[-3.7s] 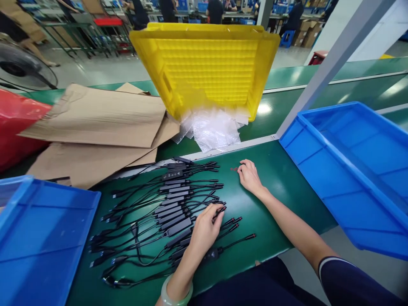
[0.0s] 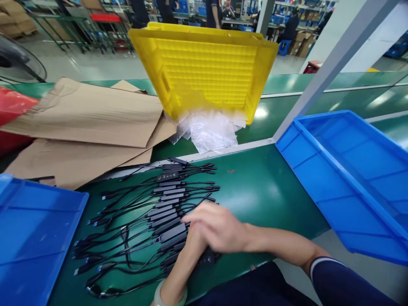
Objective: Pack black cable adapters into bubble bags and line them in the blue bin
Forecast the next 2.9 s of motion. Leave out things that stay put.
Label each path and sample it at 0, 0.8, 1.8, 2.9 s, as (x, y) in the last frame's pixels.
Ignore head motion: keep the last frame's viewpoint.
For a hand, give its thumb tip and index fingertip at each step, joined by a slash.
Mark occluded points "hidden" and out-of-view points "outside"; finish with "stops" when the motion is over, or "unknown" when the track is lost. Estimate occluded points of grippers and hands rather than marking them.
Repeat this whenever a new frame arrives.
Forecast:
left hand: (216, 213)/(219, 211) (216, 213)/(220, 207) (212, 211)/(215, 208) (213, 211)/(216, 204)
right hand: (199, 226)/(181, 226) (222, 206)/(218, 201) (237, 170)/(236, 171) (218, 204)/(216, 205)

